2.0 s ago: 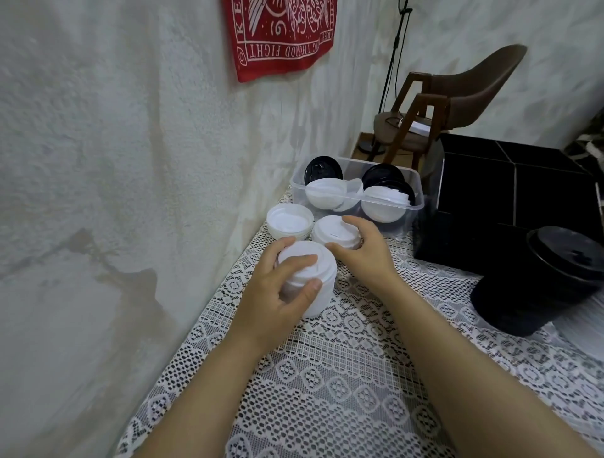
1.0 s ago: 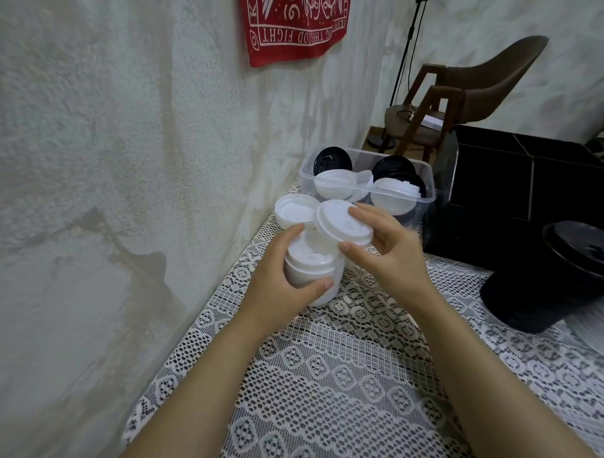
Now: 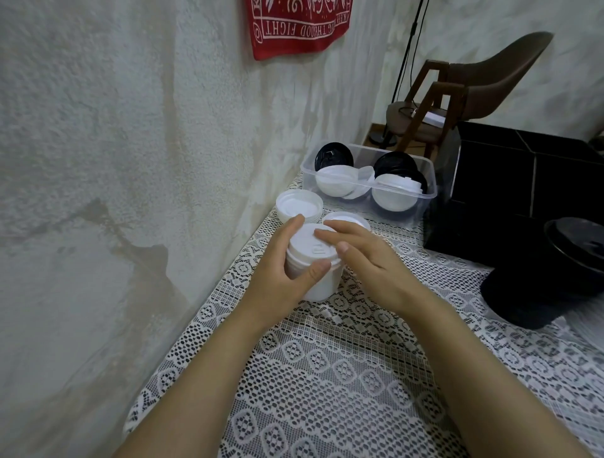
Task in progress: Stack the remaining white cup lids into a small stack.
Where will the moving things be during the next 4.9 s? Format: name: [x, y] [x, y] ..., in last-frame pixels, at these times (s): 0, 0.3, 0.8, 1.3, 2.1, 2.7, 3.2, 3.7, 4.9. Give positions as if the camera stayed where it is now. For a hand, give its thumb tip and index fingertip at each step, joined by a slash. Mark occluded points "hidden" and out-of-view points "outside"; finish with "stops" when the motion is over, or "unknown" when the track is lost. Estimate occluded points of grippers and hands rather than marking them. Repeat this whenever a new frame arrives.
white cup lid: [346, 225] [346, 225] [353, 234] [349, 231] [319, 235] [319, 238] stops
white cup lid: hidden hidden hidden hidden [349, 223] [349, 223] [349, 223] [348, 232] [357, 245]
left hand: [333, 258]/[305, 216] [327, 266]/[311, 224] [328, 268]/[311, 225] [330, 269]/[312, 224] [336, 272]/[303, 215] [322, 255]/[306, 214] [326, 262]/[315, 222] stops
right hand: [336, 242]/[311, 229] [364, 232]/[362, 203] [348, 254]/[363, 206] [337, 250]/[363, 206] [315, 263]/[305, 219] [310, 268]/[303, 229] [342, 232]/[323, 211] [346, 248]/[353, 248] [343, 256]/[355, 229]

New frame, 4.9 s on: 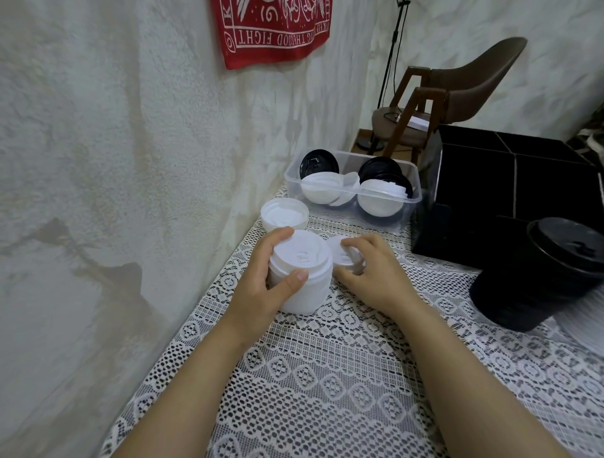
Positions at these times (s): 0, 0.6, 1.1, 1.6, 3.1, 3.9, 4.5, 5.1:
short stack of white cup lids: [301, 272] [300, 272] [300, 274] [299, 274] [367, 284] [374, 298] stops
white cup lid: [343, 253] [343, 217] [300, 246] [299, 252] [371, 265] [379, 279] stops
white cup lid: hidden hidden hidden hidden [298, 278] [294, 283] [292, 282] [311, 266]
white cup lid: [284, 214] [284, 214] [284, 214] [284, 214] [294, 283] hidden hidden hidden
left hand: [306, 273]/[296, 231] [318, 284]/[295, 228] [320, 283]/[286, 223] [282, 278]/[288, 228] [280, 280]/[264, 251] [308, 300]/[284, 239] [307, 296]/[272, 242] [334, 290]/[297, 229]
right hand: [329, 265]/[341, 237] [327, 229]/[341, 198] [289, 271]/[287, 233] [286, 277]/[281, 243] [346, 325]/[364, 264] [349, 338]/[375, 275] [350, 339]/[377, 277] [363, 325]/[392, 258]

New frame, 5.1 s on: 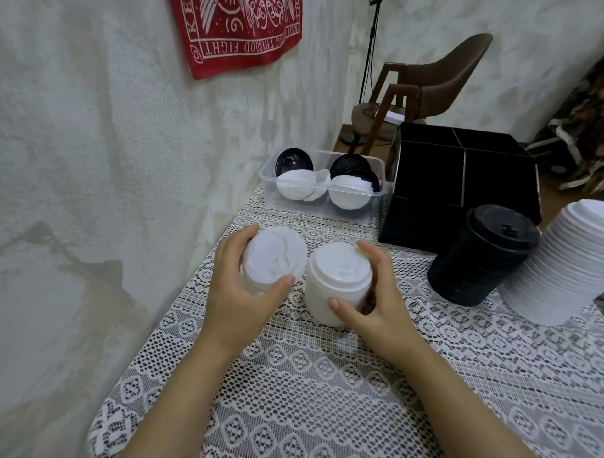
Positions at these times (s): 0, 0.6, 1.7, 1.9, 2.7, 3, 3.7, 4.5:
white cup lid: [275, 256] [341, 262] [339, 264] [341, 264] hidden hidden hidden hidden
white cup lid: hidden [258, 276] [266, 276] [268, 271] [340, 254] [342, 261] [337, 261] hidden
white cup lid: hidden hidden hidden hidden [263, 275] [263, 275] [266, 277] [340, 248]
left hand: [295, 276]/[261, 223] [351, 282]/[339, 234] [274, 304]/[258, 247] [280, 296]/[260, 244] [350, 275]/[329, 225] [354, 281]/[334, 231] [278, 304]/[256, 247] [353, 274]/[332, 219]
right hand: [326, 307]/[351, 246] [329, 304]/[358, 237] [321, 307]/[344, 251] [331, 301]/[345, 249] [339, 292]/[364, 231] [336, 295]/[355, 232] [322, 302]/[331, 254] [338, 295]/[383, 226]

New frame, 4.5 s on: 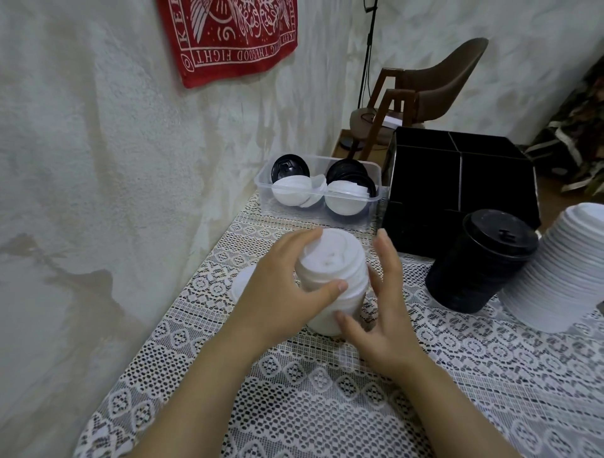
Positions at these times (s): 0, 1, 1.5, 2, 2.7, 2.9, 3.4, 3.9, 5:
short stack of white cup lids: [335, 291] [336, 291] [333, 290] [333, 290] [338, 288] [338, 287] [339, 286] [331, 288] [389, 252]
white cup lid: [332, 255] [332, 270] [330, 269] [331, 269] hidden hidden hidden hidden hidden
white cup lid: [253, 286] [253, 286] [263, 290] [267, 294] [338, 258] [338, 265] [339, 267] [334, 268] [398, 232]
left hand: [347, 281]/[325, 226] [351, 297]/[332, 239] [279, 309]/[258, 256] [275, 318]/[264, 259] [355, 283]/[341, 233] [353, 286]/[343, 241] [358, 288]/[348, 244] [343, 334]/[320, 264] [378, 286]/[377, 230]
right hand: [331, 303]/[376, 232] [318, 306]/[328, 262] [313, 310]/[327, 261] [331, 300]/[328, 263] [343, 295]/[369, 235] [343, 296]/[361, 237] [332, 305]/[340, 254] [323, 311]/[341, 261] [386, 266]/[414, 221]

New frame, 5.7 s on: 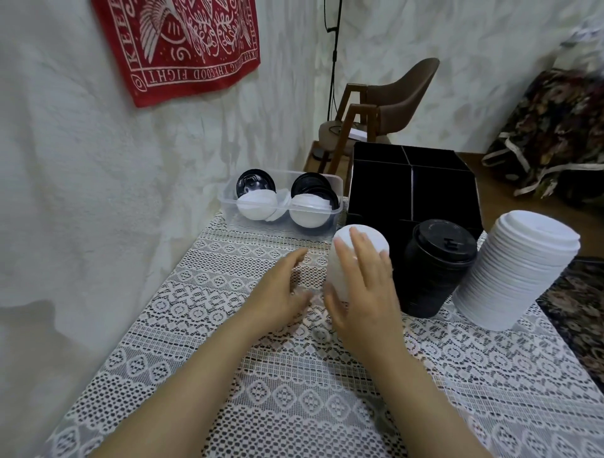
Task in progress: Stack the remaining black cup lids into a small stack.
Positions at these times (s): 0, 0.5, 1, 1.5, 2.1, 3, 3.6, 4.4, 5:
clear plastic bin: [281, 204] [281, 204] [280, 205] [254, 226] [219, 306] [206, 378] [221, 367] stops
small bunch of white and black lids: [261, 205] [261, 205] [261, 205] [261, 205] [261, 205] [261, 205] [237, 328] [232, 335] [232, 334]
large bunch of black and white lids: [312, 201] [312, 201] [312, 201] [312, 201] [312, 201] [312, 201] [289, 333] [285, 335] [287, 342]
left hand: [317, 291]/[308, 242] [254, 218]/[258, 195] [253, 213]/[256, 205] [219, 241]/[224, 230] [174, 352]/[174, 342] [167, 427]/[173, 396] [224, 373]/[236, 299] [211, 417]/[234, 318] [212, 399]/[236, 325]
right hand: [327, 281]/[339, 237] [281, 223]/[271, 186] [284, 214]/[273, 198] [268, 283]/[253, 257] [234, 351]/[214, 330] [209, 433]/[199, 393] [241, 386]/[245, 286] [252, 371]/[256, 317] [252, 363]/[265, 328]

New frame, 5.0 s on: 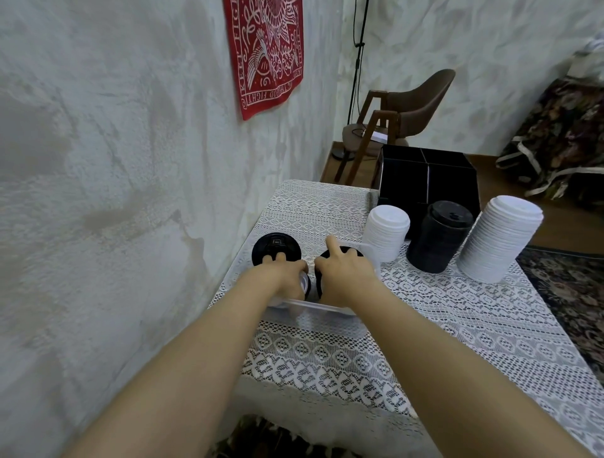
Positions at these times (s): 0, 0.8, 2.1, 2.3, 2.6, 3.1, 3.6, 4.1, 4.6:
small bunch of white and black lids: [291, 283] [357, 244] [411, 302] [408, 301] [397, 297] stops
large bunch of black and white lids: [340, 278] [427, 248] [486, 311] stops
black cup lid: [277, 252] [277, 252] [277, 252] [277, 252] [277, 252] [278, 267] [282, 295] [326, 260] [414, 305]
left hand: [295, 308]/[302, 269] [377, 273]/[383, 213] [443, 329]/[433, 264] [440, 300]/[426, 251] [373, 273]/[363, 229] [269, 255]/[277, 232] [286, 283]/[278, 271] [313, 237]/[312, 241] [364, 275]/[358, 273]
right hand: [318, 289]/[324, 270] [391, 262]/[406, 222] [433, 323]/[433, 267] [425, 301]/[429, 256] [395, 281]/[394, 242] [359, 276]/[359, 252] [362, 276]/[362, 256] [348, 265]/[348, 234] [427, 280]/[407, 271]

